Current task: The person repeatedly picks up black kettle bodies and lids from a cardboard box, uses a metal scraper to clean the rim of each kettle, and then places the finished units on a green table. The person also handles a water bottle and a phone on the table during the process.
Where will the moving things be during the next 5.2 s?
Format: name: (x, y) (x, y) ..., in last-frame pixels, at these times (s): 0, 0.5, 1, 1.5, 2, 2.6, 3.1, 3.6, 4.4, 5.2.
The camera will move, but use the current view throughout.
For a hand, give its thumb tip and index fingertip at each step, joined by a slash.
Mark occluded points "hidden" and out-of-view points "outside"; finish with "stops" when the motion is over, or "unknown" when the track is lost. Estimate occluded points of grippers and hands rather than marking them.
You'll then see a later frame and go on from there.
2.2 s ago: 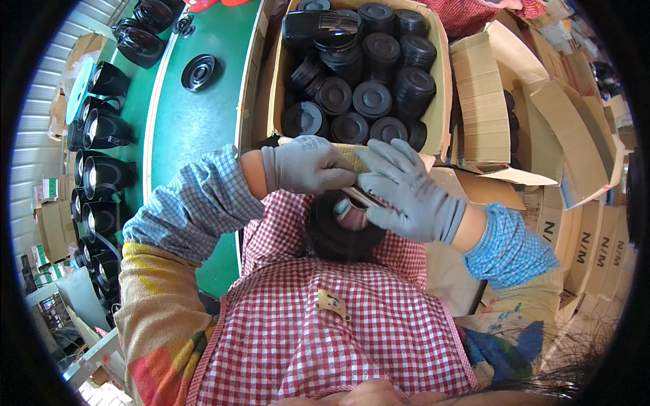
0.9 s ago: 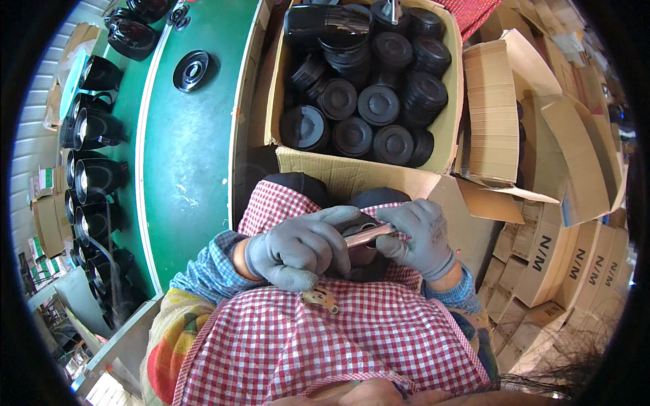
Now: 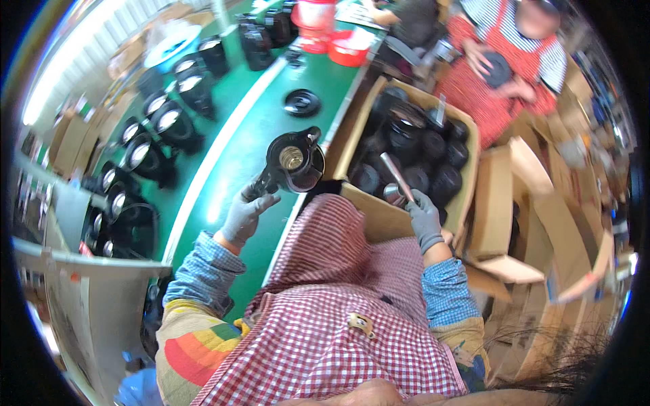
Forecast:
metal T-handle socket tool: (395, 187) (275, 179) stops
black kettle: (296, 162) (209, 131) (238, 68) (233, 60) stops
bunch of black kettle bodies: (200, 74) (200, 74) (200, 74) (200, 74) (203, 69) (204, 70) (172, 39) (214, 144) hidden outside
left hand: (269, 197)/(272, 181) (201, 161)/(199, 152) (238, 72)/(235, 79) (204, 62)/(207, 48) (190, 77)/(199, 52) (195, 71)/(203, 59) (166, 39)/(172, 32) (169, 136)/(181, 115) unknown
right hand: (408, 201)/(409, 191) (292, 191)/(292, 176) (412, 218)/(410, 213) (305, 153)/(302, 139) (304, 160)/(302, 145) (302, 160)/(300, 146) (300, 161)/(298, 145) (317, 166)/(315, 161) (304, 203)/(305, 191) (373, 152)/(372, 149)

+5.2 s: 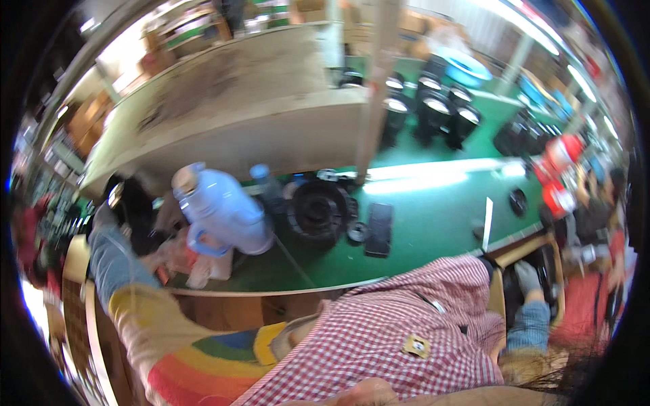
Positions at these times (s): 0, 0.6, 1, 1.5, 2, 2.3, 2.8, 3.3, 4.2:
bunch of black kettle bodies: (134, 211) (118, 212) (104, 212) hidden hidden hidden hidden hidden hidden
bunch of black kettle bodies: (445, 107) (445, 107) (445, 107) (445, 107) (444, 109) (439, 109) (439, 113) (444, 119) (505, 145)
left hand: (118, 204)/(117, 195) (110, 193)/(109, 183) (97, 175)/(95, 163) (437, 117)/(453, 110) (453, 112)/(442, 95) (443, 114)/(439, 92) (442, 111)/(436, 102) (444, 115)/(444, 107) (491, 132)/(495, 115)
right hand: (515, 267)/(513, 266) (500, 260)/(501, 259) (497, 263)/(496, 260) (492, 267)/(493, 263) (479, 334)/(479, 332) (469, 332)/(470, 331) (460, 335)/(465, 334) (462, 335)/(468, 334) (470, 302)/(471, 300)

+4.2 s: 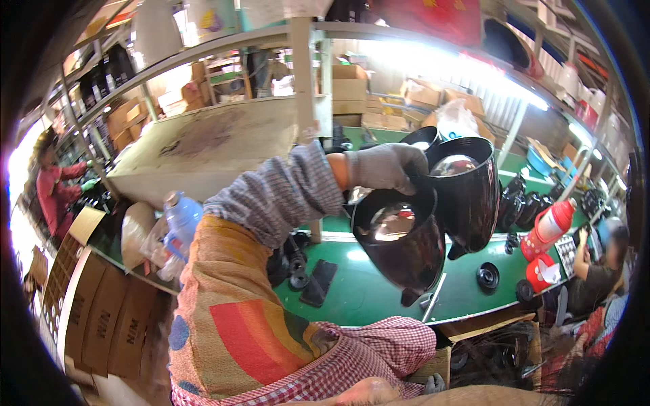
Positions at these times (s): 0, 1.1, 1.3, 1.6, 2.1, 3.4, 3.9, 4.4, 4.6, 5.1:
bunch of black kettle bodies: (427, 208) (123, 215) (124, 216) (135, 214) (134, 210) hidden hidden hidden hidden hidden
black kettle body with silver liner: (360, 182) (360, 182) (360, 182) (360, 182) (360, 182) (366, 183) (453, 258) outside (408, 405) (402, 400)
left hand: (408, 195)/(420, 177) (113, 215)/(112, 202) (114, 218)/(114, 206) (121, 210)/(120, 201) (123, 203)/(122, 196) (362, 189)/(362, 176) (425, 259)/(436, 248) (402, 383)/(414, 387) (429, 386)/(436, 394) (414, 383)/(426, 384)
right hand: (428, 380)/(431, 378) (463, 355)/(463, 354) (472, 343)/(475, 341) (481, 337)/(480, 336) (468, 349)/(470, 348) outside (444, 398)/(458, 389) outside/(448, 400) outside (427, 397)/(431, 389)

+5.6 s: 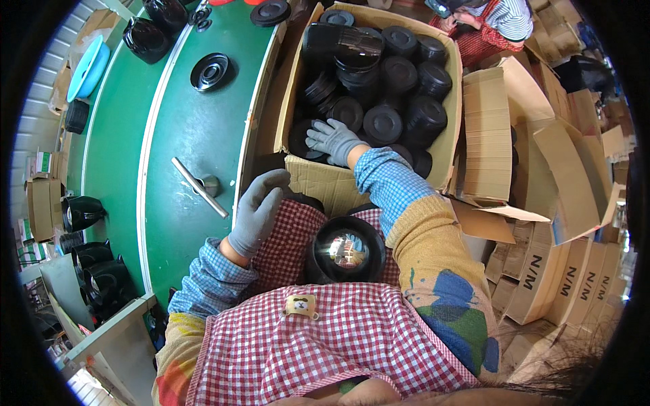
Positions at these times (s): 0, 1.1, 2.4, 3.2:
black kettle body with silver liner: (346, 252) (345, 275) (350, 270) (334, 270)
round black plastic lid: (309, 139) (356, 268) (365, 262) (341, 259)
left hand: (276, 189)/(283, 171) (341, 244)/(355, 244) (354, 291)/(364, 223) (327, 226)/(345, 218)
right hand: (330, 159)/(307, 141) (375, 262)/(366, 252) (378, 238)/(364, 211) (354, 265)/(350, 225)

